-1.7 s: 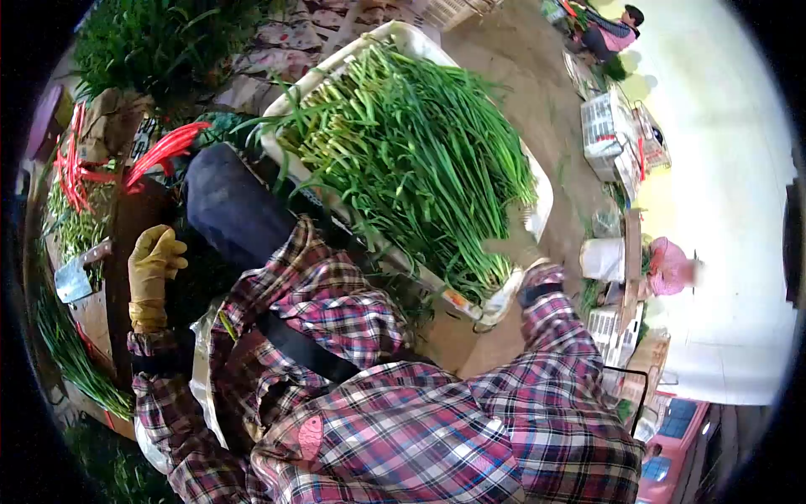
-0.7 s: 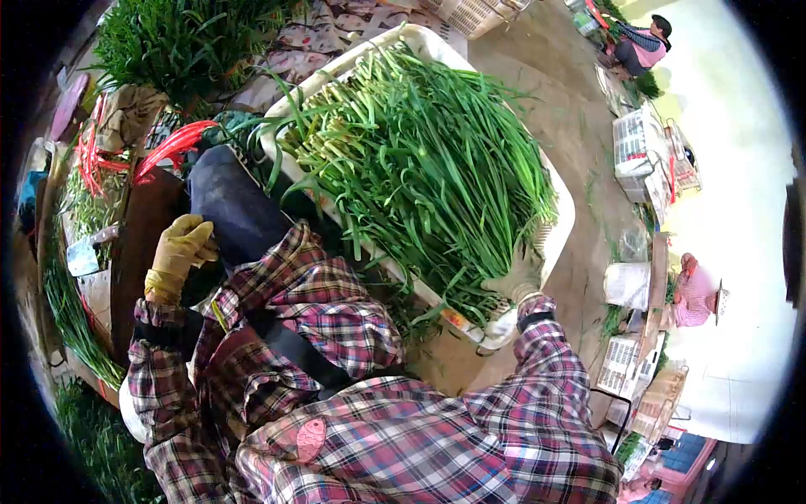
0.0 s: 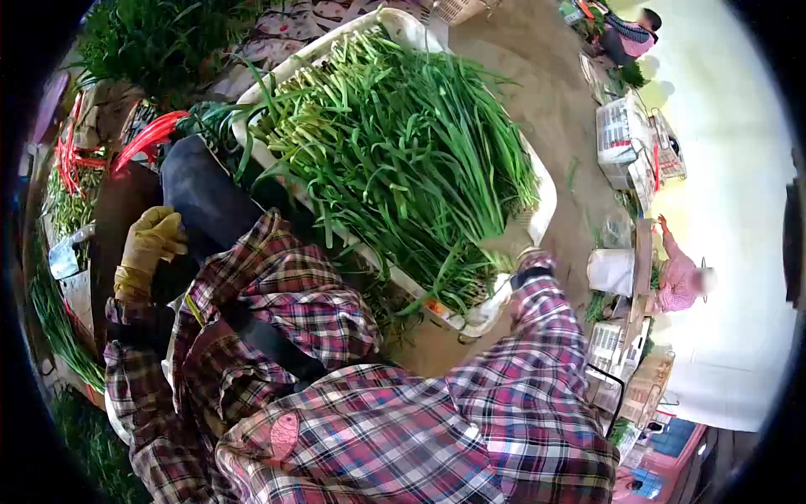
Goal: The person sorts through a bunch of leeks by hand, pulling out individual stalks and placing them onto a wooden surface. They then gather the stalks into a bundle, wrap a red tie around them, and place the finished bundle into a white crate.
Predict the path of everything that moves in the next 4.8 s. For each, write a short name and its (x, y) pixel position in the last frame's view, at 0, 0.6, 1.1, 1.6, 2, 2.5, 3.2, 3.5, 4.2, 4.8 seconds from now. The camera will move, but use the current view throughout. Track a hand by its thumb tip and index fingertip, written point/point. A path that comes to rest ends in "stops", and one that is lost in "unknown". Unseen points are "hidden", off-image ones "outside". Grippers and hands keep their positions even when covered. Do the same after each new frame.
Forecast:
large bunch of green leeks: (485, 164) (480, 171) (483, 185) (424, 200) (348, 130) (74, 81) (102, 297) (111, 287) (105, 302) (110, 301)
left hand: (173, 214)/(177, 215) (170, 218)/(176, 218) (273, 238)/(298, 242) (391, 220)/(394, 227) (376, 257)/(366, 180) (121, 244)/(145, 163) (120, 324)/(129, 277) (130, 319)/(139, 278) (115, 328)/(123, 279) (117, 322)/(133, 278)
right hand: (483, 245)/(512, 219) (494, 249)/(513, 223) (496, 246)/(506, 226) (399, 259)/(392, 257) (328, 273)/(331, 246) (135, 332)/(135, 200) (168, 344)/(150, 282) (132, 316)/(132, 293) (87, 233)/(92, 221) (79, 293)/(76, 270)

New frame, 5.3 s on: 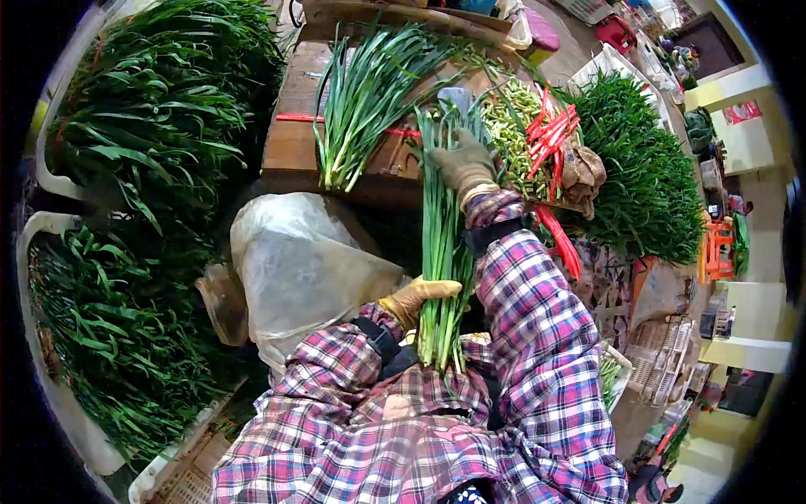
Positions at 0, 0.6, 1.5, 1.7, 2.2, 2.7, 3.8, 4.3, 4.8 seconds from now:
large bunch of green leeks: (445, 239) (451, 231) (451, 239) (453, 236) (453, 232) (453, 230) (454, 235) (458, 223) (434, 212)
few thin green leek stalks: hidden hidden (533, 184) (546, 189) (570, 255) (571, 250) (527, 239) (533, 196) (505, 179)
left hand: (458, 286)/(464, 284) (456, 289)/(467, 282) (429, 261)/(466, 267) (448, 280)/(464, 278) (442, 268)/(459, 274) (451, 271)/(453, 268) (440, 263)/(459, 272) (461, 275)/(463, 252) (397, 232)/(442, 239)
right hand: (433, 152)/(457, 135) (462, 144)/(462, 139) (537, 175)/(534, 157) (551, 175)/(549, 158) (601, 255)/(595, 233) (603, 246)/(601, 221) (494, 255)/(492, 248) (486, 234)/(484, 228) (465, 203)/(461, 200)

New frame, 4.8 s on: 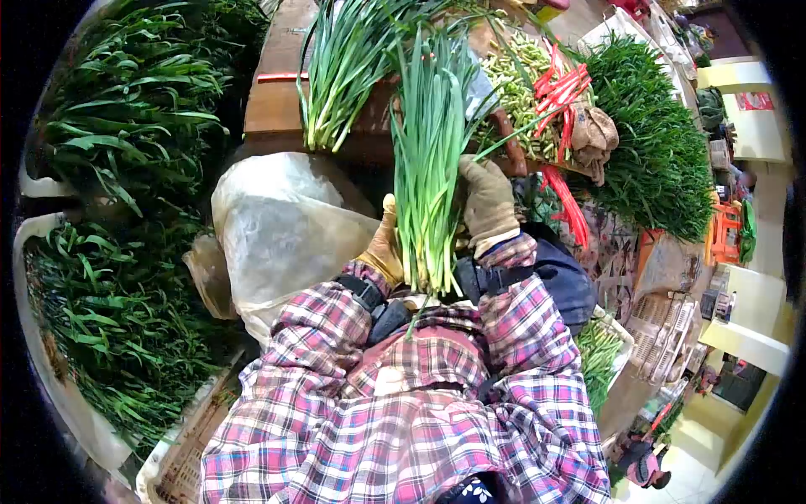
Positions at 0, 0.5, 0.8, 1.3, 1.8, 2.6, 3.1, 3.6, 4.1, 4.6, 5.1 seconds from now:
large bunch of green leeks: (429, 170) (433, 171) (435, 167) (434, 162) (435, 164) (439, 156) (438, 156) (436, 156) (439, 160) (443, 159) (436, 154)
few thin green leek stalks: (510, 136) (518, 138) (553, 169) (526, 229) (511, 285) (497, 149) (506, 142) (506, 143) (506, 144) (621, 210) (501, 124)
left hand: (387, 194)/(438, 201) (415, 222)/(444, 218) (435, 227)/(442, 219) (432, 228)/(448, 225) (442, 220)/(444, 219) (417, 206)/(444, 216) (413, 203)/(444, 209) (422, 203)/(444, 216) (430, 200)/(452, 217) (421, 202)/(446, 219) (432, 226)/(450, 222)
right hand: (465, 161)/(460, 157) (481, 155)/(478, 148) (485, 184)/(486, 174) (502, 231)/(502, 214) (476, 278)/(475, 261) (499, 115)/(494, 116) (493, 94)/(489, 86) (446, 116)/(453, 117) (487, 182)/(478, 174) (636, 202)/(622, 180) (499, 81)/(498, 80)

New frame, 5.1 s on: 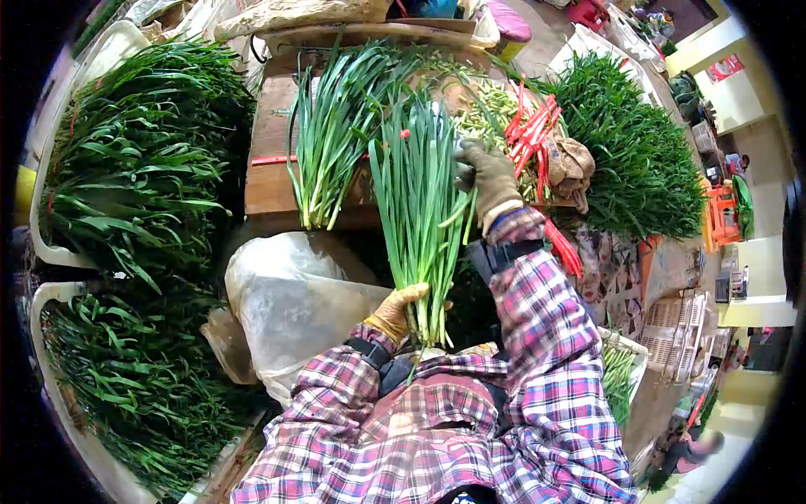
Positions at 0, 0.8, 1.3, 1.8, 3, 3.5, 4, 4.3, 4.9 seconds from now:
large bunch of green leeks: (419, 220) (419, 218) (421, 224) (427, 222) (420, 217) (421, 227) (422, 229) (425, 232) (430, 234)
few thin green leek stalks: (474, 183) (496, 157) (511, 139) (562, 193) (683, 166) (600, 180) (544, 183) (542, 197) (516, 194)
left hand: (423, 287)/(441, 279) (434, 302)/(438, 281) (420, 277)/(442, 276) (433, 281)/(439, 273) (439, 285)/(429, 268) (401, 264)/(445, 260) (410, 277)/(444, 271) (410, 280)/(448, 277) (425, 284)/(447, 289)
right hand: (466, 142)/(465, 140) (429, 131)/(439, 135) (503, 125)/(499, 122) (562, 171)/(560, 160) (750, 120)/(736, 98) (645, 121)/(625, 97) (530, 164)/(534, 162) (535, 178)/(537, 180) (502, 176)/(498, 178)

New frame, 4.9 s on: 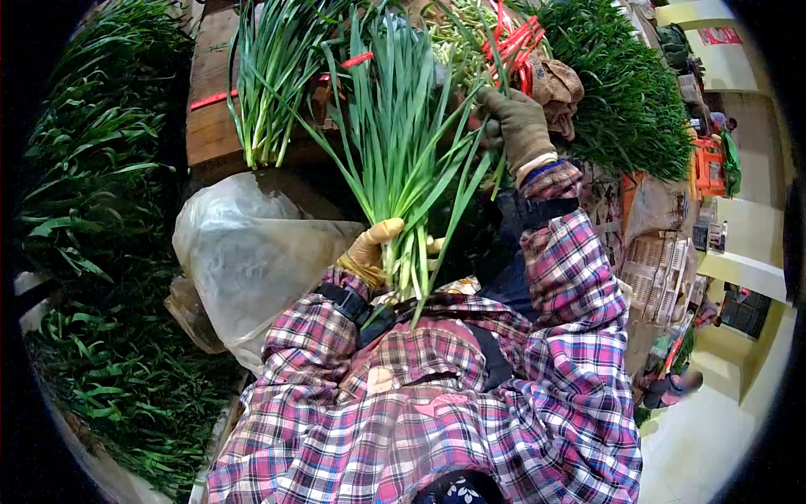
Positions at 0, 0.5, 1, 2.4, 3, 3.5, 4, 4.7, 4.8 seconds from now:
large bunch of green leeks: (397, 161) (392, 158) (399, 159) (395, 137) (391, 142) (405, 144) stops
few thin green leek stalks: (500, 113) (601, 138) (508, 137) (430, 38) (405, 6) outside (604, 55) (569, 79) (568, 144)
left hand: (394, 221)/(420, 224) (394, 223)/(410, 223) (400, 218)/(425, 215) (415, 232)/(431, 227) (420, 233)/(423, 220) (411, 215)/(428, 213) (414, 212)/(427, 213) (410, 207)/(429, 206) (411, 202)/(425, 204)
right hand: (483, 92)/(478, 95) (624, 106)/(618, 108) (497, 104)/(499, 110) (400, 12)/(405, 18) (396, 26)/(409, 27) outside (585, 45)/(558, 33) (573, 62)/(548, 60) (512, 161)/(490, 156)

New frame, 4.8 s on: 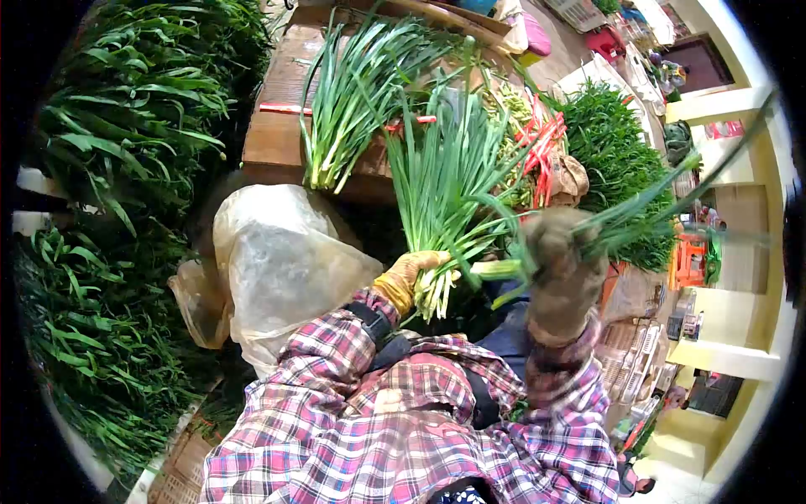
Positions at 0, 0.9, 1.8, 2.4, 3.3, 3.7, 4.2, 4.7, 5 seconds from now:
few thin green leek stalks: (592, 227) (602, 199) (603, 250) (604, 266) (638, 247) (676, 244) (670, 183) (591, 8) outside
right hand: (562, 232)/(543, 227) (650, 148)/(641, 140) (665, 219)/(658, 205) (708, 222)/(703, 201) unknown

